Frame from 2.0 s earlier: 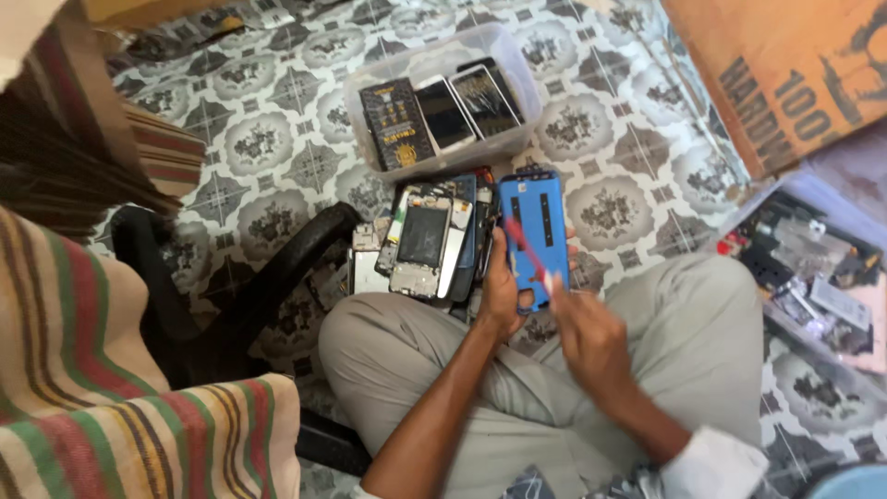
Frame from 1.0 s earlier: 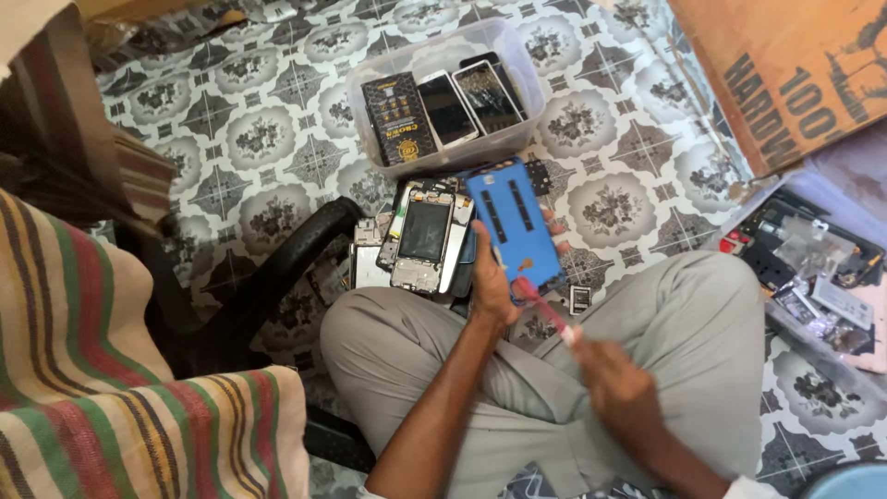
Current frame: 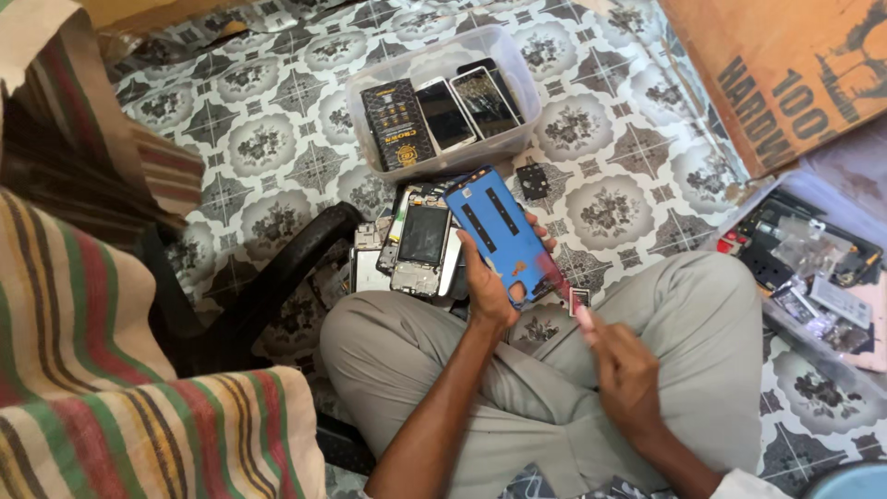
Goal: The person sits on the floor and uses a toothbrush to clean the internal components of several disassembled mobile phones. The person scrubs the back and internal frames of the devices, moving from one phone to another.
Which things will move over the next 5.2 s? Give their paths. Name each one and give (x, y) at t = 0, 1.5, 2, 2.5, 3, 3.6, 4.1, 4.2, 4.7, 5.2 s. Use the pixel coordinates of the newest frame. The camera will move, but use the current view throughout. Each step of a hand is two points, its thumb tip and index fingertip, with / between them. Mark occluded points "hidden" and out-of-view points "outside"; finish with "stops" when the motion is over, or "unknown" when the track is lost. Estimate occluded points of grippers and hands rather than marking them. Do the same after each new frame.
blue-backed phone frame: (502, 238) (501, 237) (493, 238) (519, 246) (532, 261) (536, 260) (541, 266) (550, 269) (580, 282) (570, 301)
red and white toothbrush: (574, 304) (563, 313) (580, 297) (574, 272) (567, 253) (569, 228) (554, 260) (588, 242) (643, 234) (616, 250)
left hand: (454, 232)/(526, 216) (452, 234)/(520, 214) (449, 234)/(513, 208) (470, 238)/(538, 224) (486, 245)/(539, 233) (492, 241)/(553, 235) (504, 242)/(566, 237) (509, 243)/(567, 238) (548, 242)/(608, 250) (538, 257)/(600, 269)
right hand: (588, 344)/(578, 321) (593, 351)/(581, 330) (601, 343)/(595, 324) (593, 310)/(593, 287) (589, 295)/(588, 268) (595, 271)/(593, 245) (591, 288)/(587, 275) (602, 281)/(596, 278) (671, 252)/(673, 231) (652, 264)/(645, 248)

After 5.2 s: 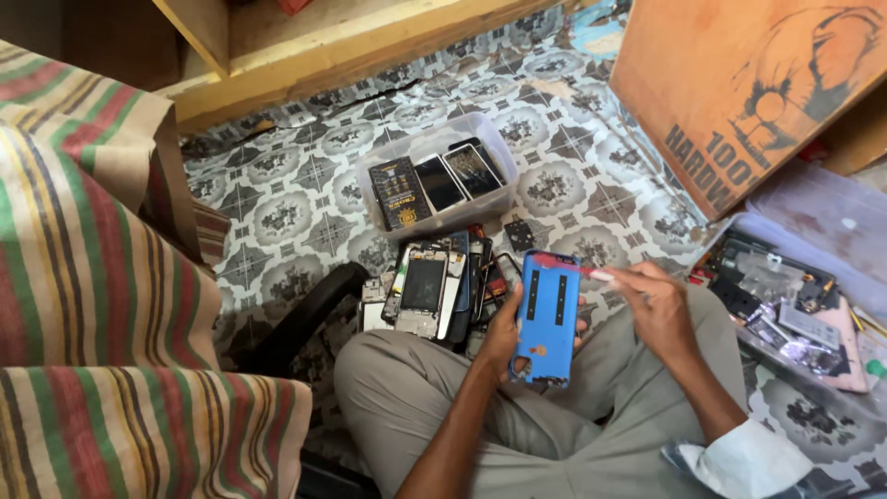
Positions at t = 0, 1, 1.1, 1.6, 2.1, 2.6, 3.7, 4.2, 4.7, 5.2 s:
blue-backed phone frame: (547, 319) (530, 314) (533, 313) (528, 312) (529, 308) (529, 310) (521, 300) (510, 286) (509, 283) (490, 271)
red and white toothbrush: (585, 272) (548, 315) (566, 287) (544, 340) (549, 337) (577, 285) (575, 305) (559, 334) (543, 329) (530, 346)
left hand: (517, 280)/(573, 290) (476, 272)/(552, 281) (477, 273)/(552, 284) (474, 271)/(549, 280) (471, 265)/(550, 272) (505, 274)/(556, 288) (493, 264)/(544, 278) (480, 256)/(536, 265) (477, 255)/(530, 256) (451, 252)/(514, 249)
right hand: (617, 283)/(609, 269) (595, 321)/(587, 309) (600, 313)/(594, 304) (600, 339)/(586, 327) (596, 349)/(583, 338) (618, 312)/(605, 301) (613, 335)/(605, 323) (602, 359)/(593, 350) (585, 351)/(575, 343) (576, 363)/(564, 349)

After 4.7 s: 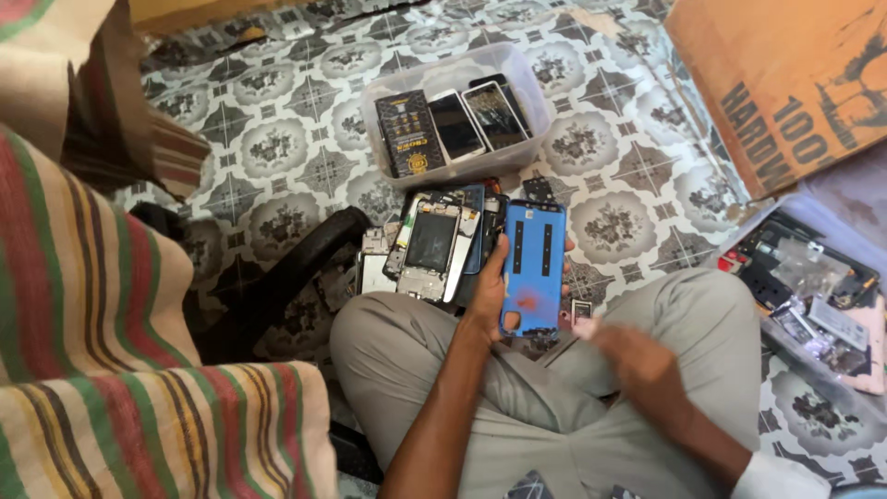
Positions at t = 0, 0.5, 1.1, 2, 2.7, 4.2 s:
blue-backed phone frame: (534, 269) (514, 255) (506, 248) (502, 251) (490, 246) (517, 261)
red and white toothbrush: (565, 319) (549, 336) (579, 317) (559, 334) (560, 349) (537, 304)
left hand: (501, 235)/(559, 239) (472, 230)/(543, 231) (455, 237)/(524, 223) (445, 245)/(504, 211) (444, 243)/(506, 216) (467, 251)/(538, 234)
right hand: (610, 347)/(599, 337) (599, 358)/(586, 343) (613, 355)/(606, 346) (605, 360)/(597, 349) (583, 378)/(580, 350) (574, 345)/(568, 321)

